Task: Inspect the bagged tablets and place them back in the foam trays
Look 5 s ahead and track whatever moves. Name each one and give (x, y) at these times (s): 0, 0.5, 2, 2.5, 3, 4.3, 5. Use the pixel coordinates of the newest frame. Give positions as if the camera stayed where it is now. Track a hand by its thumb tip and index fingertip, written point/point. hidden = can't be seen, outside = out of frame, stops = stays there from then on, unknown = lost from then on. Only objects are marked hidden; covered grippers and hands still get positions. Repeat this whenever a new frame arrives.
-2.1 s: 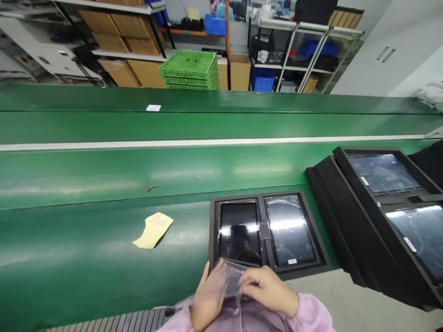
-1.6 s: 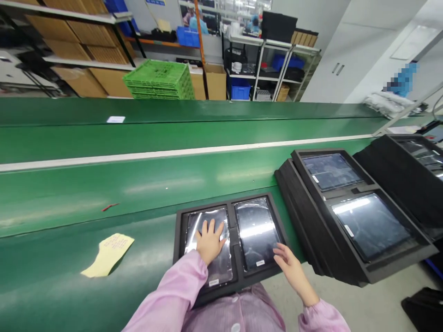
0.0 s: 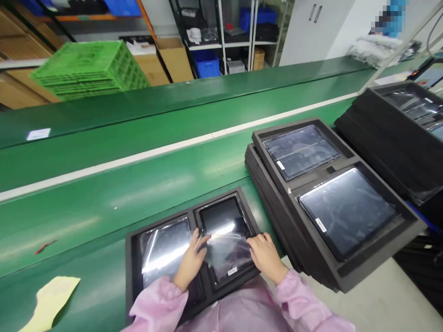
grey tablet: (168, 259) (168, 259) hidden hidden (177, 247) (171, 254) (167, 259)
grey tablet: (228, 238) (228, 238) hidden hidden (149, 279) (141, 278) (140, 283)
clear plastic screen film: (228, 250) (223, 232) hidden hidden hidden hidden hidden
left hand: (203, 249)/(199, 230) (197, 257)/(209, 234) unknown
right hand: (254, 249)/(245, 245) (233, 209)/(232, 208) unknown

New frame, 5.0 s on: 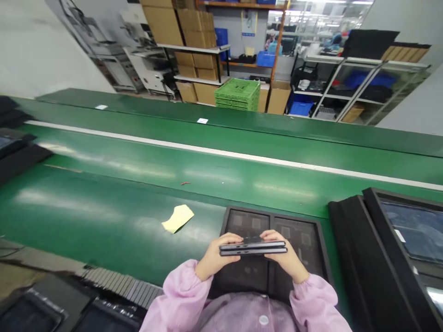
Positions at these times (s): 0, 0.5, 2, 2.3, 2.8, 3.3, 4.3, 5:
grey tablet: (253, 245) (248, 246) (256, 254) stops
left hand: (241, 256)/(242, 243) (236, 217)/(238, 216) (255, 215)/(256, 206) (255, 215)/(256, 206) (255, 215)/(256, 206) (257, 221)/(256, 206) (256, 221)/(255, 206) (257, 226)/(256, 206)
right hand: (264, 255)/(264, 242) (261, 250)/(262, 239) (258, 213)/(255, 207) (257, 213)/(255, 207) (257, 213)/(255, 207) (259, 220)/(255, 205) (258, 221)/(255, 205) (258, 227)/(256, 205)

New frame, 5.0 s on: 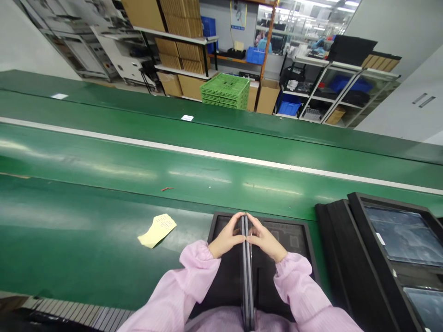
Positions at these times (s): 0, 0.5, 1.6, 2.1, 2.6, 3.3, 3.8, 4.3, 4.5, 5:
grey tablet: (245, 271) (245, 271) (245, 271) (245, 271) (245, 268) (274, 327) outside outside outside outside
grey tablet: (250, 271) (250, 271) (250, 271) (250, 271) (250, 269) (285, 330) outside outside outside outside
left hand: (246, 239)/(245, 216) (247, 237)/(245, 216) (245, 232)/(244, 215) (244, 224)/(244, 216) (239, 255)/(240, 241) (261, 254)/(270, 231) (278, 286)/(286, 269) (273, 292)/(273, 290) (273, 270)/(272, 273) (252, 259)/(261, 266)
right hand: (247, 239)/(245, 214) (248, 238)/(245, 214) (246, 231)/(245, 216) (246, 225)/(245, 216) (253, 252)/(251, 237) (293, 263)/(283, 226) (320, 311)/(301, 252) (303, 291)/(287, 252) (297, 282)/(279, 253) (283, 294)/(259, 289)

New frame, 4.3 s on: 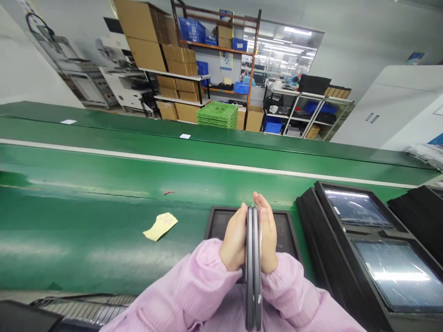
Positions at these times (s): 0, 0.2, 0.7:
left hand: (247, 201)/(250, 215) (249, 203)/(251, 212) (240, 211)/(246, 215)
right hand: (265, 209)/(258, 197) (263, 209)/(255, 201) (254, 210)/(242, 214)

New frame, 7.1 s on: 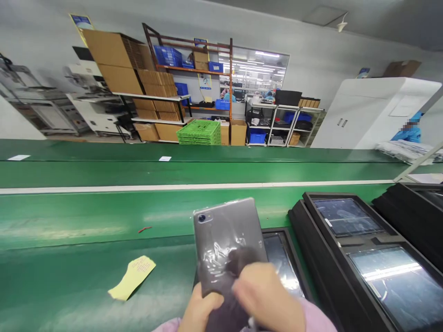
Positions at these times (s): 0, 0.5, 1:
clear plastic backing film: (228, 255) (172, 292) hidden
left hand: (223, 296)/(222, 284) (228, 316)/(231, 296) (233, 291)/(237, 266)

